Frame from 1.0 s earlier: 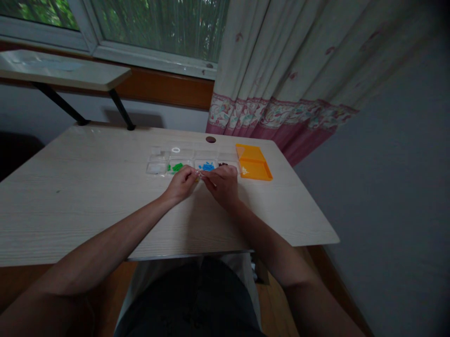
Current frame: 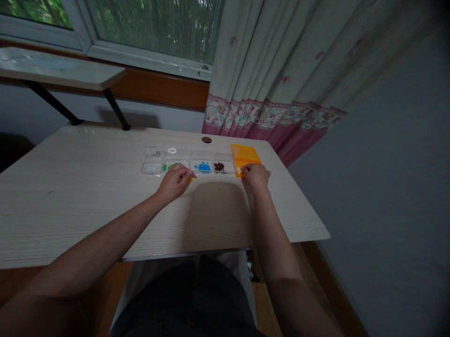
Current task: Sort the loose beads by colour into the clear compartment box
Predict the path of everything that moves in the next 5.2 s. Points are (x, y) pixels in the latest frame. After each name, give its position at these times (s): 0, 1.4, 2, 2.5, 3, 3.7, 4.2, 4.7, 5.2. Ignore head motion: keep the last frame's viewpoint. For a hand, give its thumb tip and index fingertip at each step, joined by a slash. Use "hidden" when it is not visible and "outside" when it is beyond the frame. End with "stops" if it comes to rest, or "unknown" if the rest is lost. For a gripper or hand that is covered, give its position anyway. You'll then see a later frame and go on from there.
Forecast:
left hand: (191, 172)/(195, 176) (196, 184)/(194, 184) (193, 172)/(192, 178) (194, 173)/(191, 180) (186, 170)/(186, 175) (189, 184)/(187, 179) (189, 184)/(187, 181) (188, 179)/(185, 180) (163, 159)/(158, 162)
right hand: (245, 168)/(244, 170) (213, 168)/(211, 169) (199, 179)/(195, 175) (198, 179)/(195, 179) (236, 161)/(234, 162) (245, 165)/(243, 164) (225, 166)/(222, 164) (201, 180)/(198, 179) (191, 184)/(190, 180)

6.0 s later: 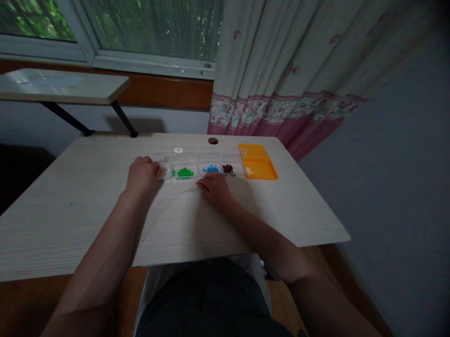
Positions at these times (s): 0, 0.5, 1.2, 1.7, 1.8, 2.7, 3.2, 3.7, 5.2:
left hand: (161, 169)/(158, 172) (195, 176)/(195, 182) (183, 168)/(183, 172) (163, 170)/(161, 171) (162, 170)/(159, 171) (191, 180)/(190, 181) (196, 181)/(196, 184) (169, 166)/(167, 168) (205, 185)/(202, 179)
right hand: (199, 184)/(198, 185) (202, 178)/(199, 178) (204, 180)/(201, 178) (200, 187)/(202, 183) (201, 186)/(201, 184) (204, 184)/(202, 184) (202, 184)/(199, 181) (204, 182)/(202, 182) (204, 176)/(205, 186)

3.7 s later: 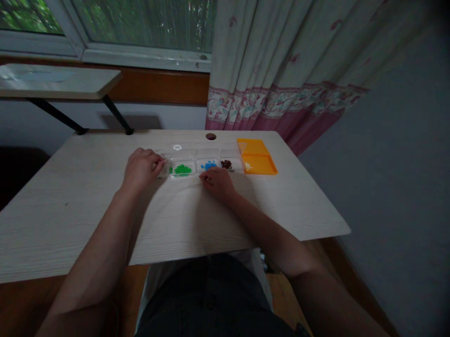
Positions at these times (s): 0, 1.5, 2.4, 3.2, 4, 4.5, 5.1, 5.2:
left hand: (166, 163)/(165, 165) (203, 181)/(200, 176) (199, 179)/(200, 176) (161, 160)/(159, 164) (160, 159)/(155, 165) (197, 176)/(199, 177) (197, 173)/(198, 183) (197, 173)/(197, 183)
right hand: (202, 179)/(200, 179) (202, 172)/(203, 182) (204, 172)/(206, 188) (206, 184)/(204, 181) (208, 182)/(208, 183) (204, 174)/(207, 177) (200, 177)/(203, 177) (199, 178)/(202, 178)

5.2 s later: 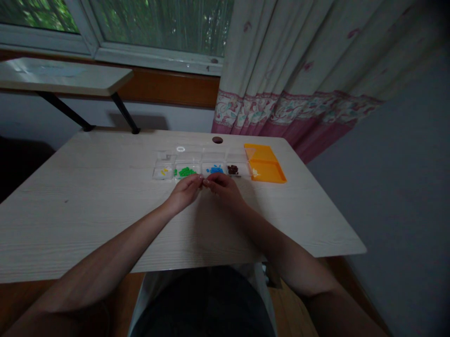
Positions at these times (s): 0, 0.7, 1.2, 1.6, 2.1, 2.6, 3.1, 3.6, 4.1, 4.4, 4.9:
left hand: (202, 176)/(201, 187) (203, 179)/(202, 190) (196, 174)/(193, 177) (168, 165)/(164, 167) (198, 181)/(197, 176) (204, 186)/(201, 185) (167, 164)/(160, 171) (164, 162)/(152, 172) (167, 160)/(161, 168) (198, 180)/(196, 179) (205, 186)/(200, 185)
right hand: (205, 182)/(207, 183) (207, 180)/(208, 184) (212, 175)/(213, 178) (220, 169)/(220, 173) (211, 174)/(214, 180) (205, 180)/(207, 188) (211, 184)/(207, 184) (210, 187)/(208, 188) (210, 184)/(209, 185) (207, 179)/(209, 183) (205, 184)/(206, 188)

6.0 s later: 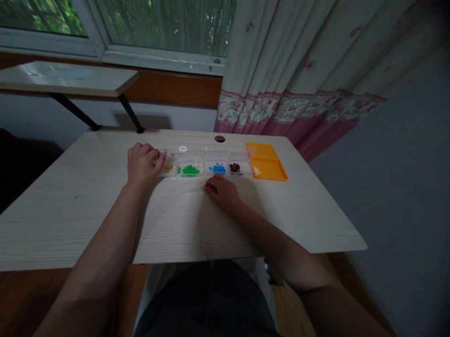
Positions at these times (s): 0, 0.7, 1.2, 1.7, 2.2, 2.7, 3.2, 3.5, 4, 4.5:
left hand: (165, 154)/(160, 159) (179, 159)/(174, 165) (208, 184)/(204, 181) (201, 178)/(198, 178) (168, 155)/(165, 158) (167, 154)/(161, 160) (199, 174)/(196, 174) (208, 184)/(203, 180) (203, 180)/(198, 181) (168, 157)/(163, 165)
right hand: (207, 187)/(206, 188) (209, 187)/(208, 188) (208, 177)/(210, 183) (208, 178)/(204, 182) (205, 185)/(201, 177) (205, 185)/(204, 185) (206, 175)/(208, 178) (206, 176)/(208, 182) (208, 175)/(205, 183) (209, 176)/(204, 181)

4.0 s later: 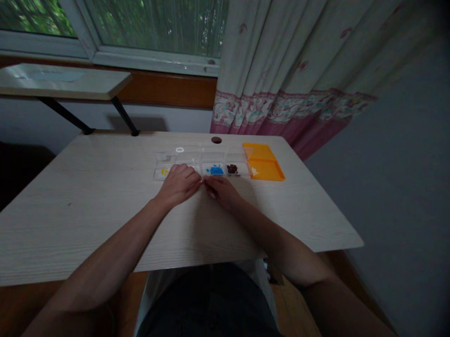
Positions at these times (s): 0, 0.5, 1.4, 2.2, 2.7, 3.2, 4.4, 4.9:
left hand: (200, 182)/(195, 183) (165, 160)/(159, 168) (168, 164)/(166, 161) (178, 159)/(175, 143) (186, 162)/(188, 160) (193, 184)/(191, 170) (229, 173)/(232, 162) (229, 185)/(234, 172)
right hand: (206, 177)/(203, 185) (206, 178)/(201, 184) (206, 178)/(201, 183) (220, 154)/(216, 146) (217, 160)/(215, 159) (212, 181)/(212, 170) (248, 171)/(243, 160) (245, 179)/(240, 172)

